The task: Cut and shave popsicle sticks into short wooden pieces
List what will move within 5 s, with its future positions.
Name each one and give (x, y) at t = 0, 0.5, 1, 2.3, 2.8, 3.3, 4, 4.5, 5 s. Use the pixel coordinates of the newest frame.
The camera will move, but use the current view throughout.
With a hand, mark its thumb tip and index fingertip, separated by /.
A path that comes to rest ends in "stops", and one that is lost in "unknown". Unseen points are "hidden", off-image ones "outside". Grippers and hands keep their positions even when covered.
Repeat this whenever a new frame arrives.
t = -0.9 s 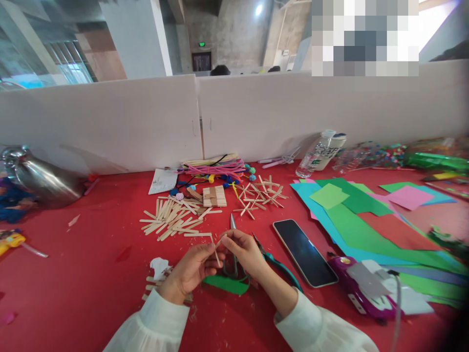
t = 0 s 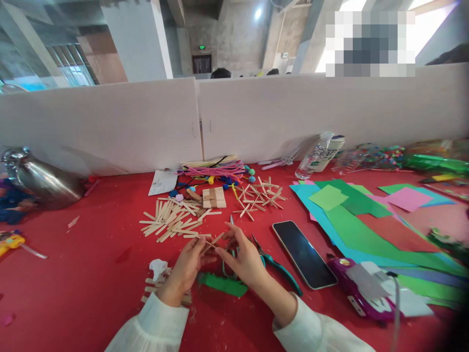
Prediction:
crossed pair of popsicle sticks: (212, 244) (214, 242) (254, 225) (251, 224) (248, 224) (225, 242) (225, 242) (256, 219) (261, 225)
left hand: (208, 237)/(209, 239) (207, 236)/(211, 239) (212, 241)/(211, 247) (207, 236)/(205, 223) (218, 242)/(216, 233) (221, 239)/(220, 244) (223, 244)/(225, 245) (188, 232)/(189, 225) (187, 242)/(189, 243)
right hand: (219, 248)/(222, 227) (223, 245)/(219, 245) (265, 225)/(261, 224) (254, 224)/(253, 216) (252, 230)/(250, 229) (231, 245)/(224, 242) (227, 245)/(221, 244) (261, 221)/(256, 221) (258, 225)/(252, 223)

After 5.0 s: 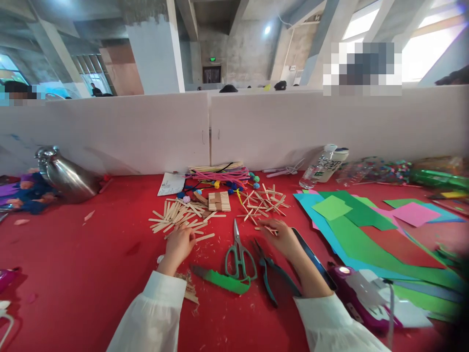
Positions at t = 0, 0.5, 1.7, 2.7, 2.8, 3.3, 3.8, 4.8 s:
single popsicle stick: hidden (165, 210) (215, 267) (215, 246) (214, 247) (216, 262) (218, 263) (219, 265)
green utility knife: (221, 281) (223, 265) (251, 291) (250, 257) (244, 243) (254, 250) (246, 273) (249, 272)
left hand: (193, 241)/(195, 241) (172, 221)/(173, 220) (203, 267)/(206, 255) (215, 252)/(217, 235) (215, 252)/(218, 238) (213, 260)/(211, 249) (222, 274)/(216, 245) (210, 313)/(224, 273)
right hand: (261, 228)/(255, 226) (229, 273)/(222, 261) (250, 286)/(247, 268) (251, 252)/(242, 244) (251, 239)/(240, 230) (236, 245)/(236, 243) (227, 258)/(221, 256) (225, 261)/(221, 261)

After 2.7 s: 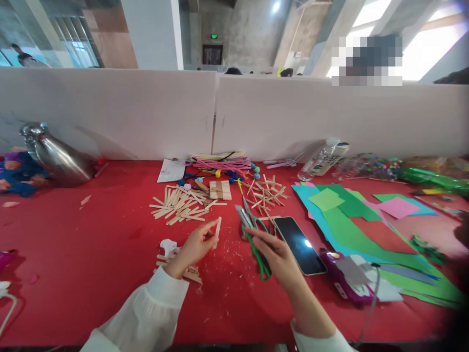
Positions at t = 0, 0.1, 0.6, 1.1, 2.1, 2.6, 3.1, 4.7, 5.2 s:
single popsicle stick: (217, 232) (216, 233) (218, 246) (219, 248) (220, 249) (220, 249) (214, 248) hidden (213, 212)
green utility knife: (254, 242) (249, 229) (257, 236) (248, 257) (250, 255) (251, 259) (248, 263) (222, 254) (222, 254)
teal-handled pliers: (270, 249) (270, 249) (270, 249) (270, 249) (270, 249) (270, 249) (270, 249) (243, 231) (230, 242)
left hand: (217, 238)/(219, 222) (217, 237)/(220, 225) (215, 245)/(212, 234) (223, 258)/(217, 232) (213, 291)/(225, 256) (212, 286)/(225, 256) (214, 267)/(216, 260) unknown
right hand: (255, 238)/(245, 230) (256, 226)/(245, 217) (239, 231)/(238, 229) (229, 243)/(223, 241) (227, 246)/(223, 245) (227, 248)/(223, 247) (236, 240)/(225, 233) (253, 222)/(230, 230) (231, 250)/(222, 239)

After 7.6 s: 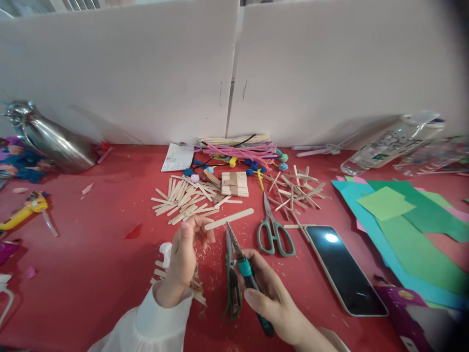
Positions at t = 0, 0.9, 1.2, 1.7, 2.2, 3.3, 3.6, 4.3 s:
single popsicle stick: (229, 219) (228, 220) (228, 219) (228, 220) (228, 220) (221, 220) (227, 219) (218, 230)
teal-handled pliers: (246, 271) (246, 272) (246, 273) (246, 272) (246, 272) (237, 267) (244, 264) (242, 271)
left hand: (186, 221)/(209, 232) (206, 222)/(204, 238) (207, 223)/(204, 239) (206, 223)/(204, 239) (206, 223)/(204, 239) (231, 240)/(235, 243) (220, 233)/(220, 225) (212, 231)/(208, 248)
right hand: (249, 289)/(237, 260) (247, 288)/(233, 262) (248, 292)/(234, 264) (248, 291)/(235, 262) (249, 290)/(235, 262) (231, 287)/(228, 254) (242, 286)/(237, 273) (241, 283)/(243, 282)

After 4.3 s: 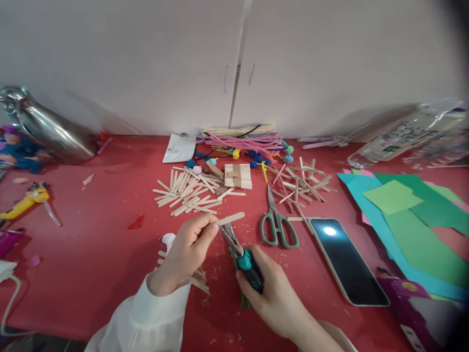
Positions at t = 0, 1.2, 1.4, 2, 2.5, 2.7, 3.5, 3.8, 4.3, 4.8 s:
single popsicle stick: (222, 221) (226, 225) (226, 224) (226, 221) (228, 211) (230, 210) (223, 209) (224, 210) (217, 209) (225, 211)
teal-handled pliers: (245, 262) (249, 267) (248, 265) (250, 247) (250, 241) (251, 240) (246, 233) (246, 234) (243, 234) (254, 240)
left hand: (216, 223)/(212, 239) (220, 227)/(214, 244) (219, 226)/(215, 243) (221, 226)/(221, 238) (217, 214)/(220, 226) (225, 216)/(225, 223) (218, 220)/(219, 225) (217, 222)/(219, 226) (216, 218)/(220, 220) (222, 217)/(222, 226)
right hand: (244, 273)/(247, 272) (254, 289)/(252, 281) (253, 285)/(249, 276) (250, 253)/(245, 247) (250, 251)/(249, 248) (251, 248)/(251, 247) (246, 242)/(246, 241) (246, 244)/(245, 244) (246, 243)/(244, 241) (252, 250)/(253, 254)

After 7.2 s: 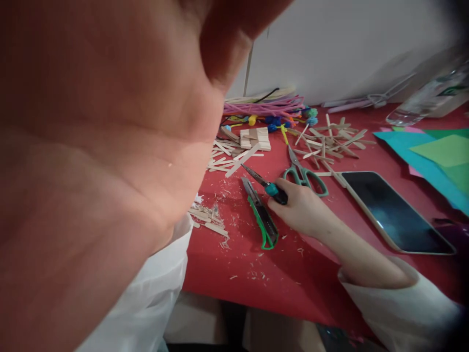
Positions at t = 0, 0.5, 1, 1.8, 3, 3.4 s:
right hand: (269, 200)/(270, 196) (267, 200)/(269, 197) (268, 196)/(271, 196) (266, 206)/(269, 206) (269, 207)/(270, 203) (272, 211)/(273, 205)

